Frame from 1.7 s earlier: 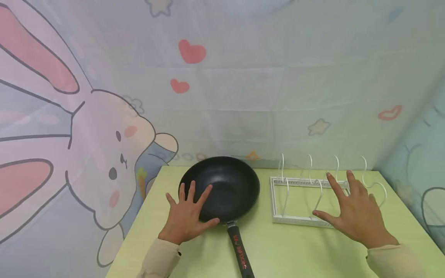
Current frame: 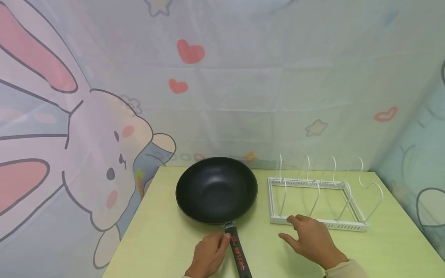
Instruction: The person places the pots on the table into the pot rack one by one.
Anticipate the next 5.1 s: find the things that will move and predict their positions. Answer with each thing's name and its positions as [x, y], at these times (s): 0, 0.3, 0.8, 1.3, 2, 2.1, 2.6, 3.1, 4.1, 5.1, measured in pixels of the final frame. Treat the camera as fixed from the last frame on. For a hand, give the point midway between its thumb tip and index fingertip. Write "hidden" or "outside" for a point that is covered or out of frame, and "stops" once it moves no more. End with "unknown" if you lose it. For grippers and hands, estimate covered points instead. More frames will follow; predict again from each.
black wok with handle: [216, 192] [216, 192] [216, 192] [216, 191] [216, 191] [216, 190] [218, 192] [214, 179] [210, 161] [235, 131]
left hand: [227, 234] [228, 226] [229, 221] [234, 222] [235, 222] [236, 222] [235, 224] [235, 217] [234, 207] [267, 201]
right hand: [279, 224] [271, 229] [257, 231] [243, 256] [233, 257] [233, 257] [234, 260] [233, 256] [241, 249] [264, 232]

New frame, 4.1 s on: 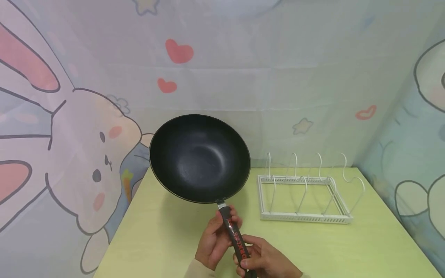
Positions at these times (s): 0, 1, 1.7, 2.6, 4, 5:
black wok with handle: [200, 160] [225, 130] [252, 128] [288, 131] [295, 165] [292, 172]
left hand: [225, 205] [257, 198] [273, 196] [301, 199] [308, 223] [303, 227]
right hand: [232, 246] [254, 228] [266, 228] [292, 231] [307, 253] [301, 259]

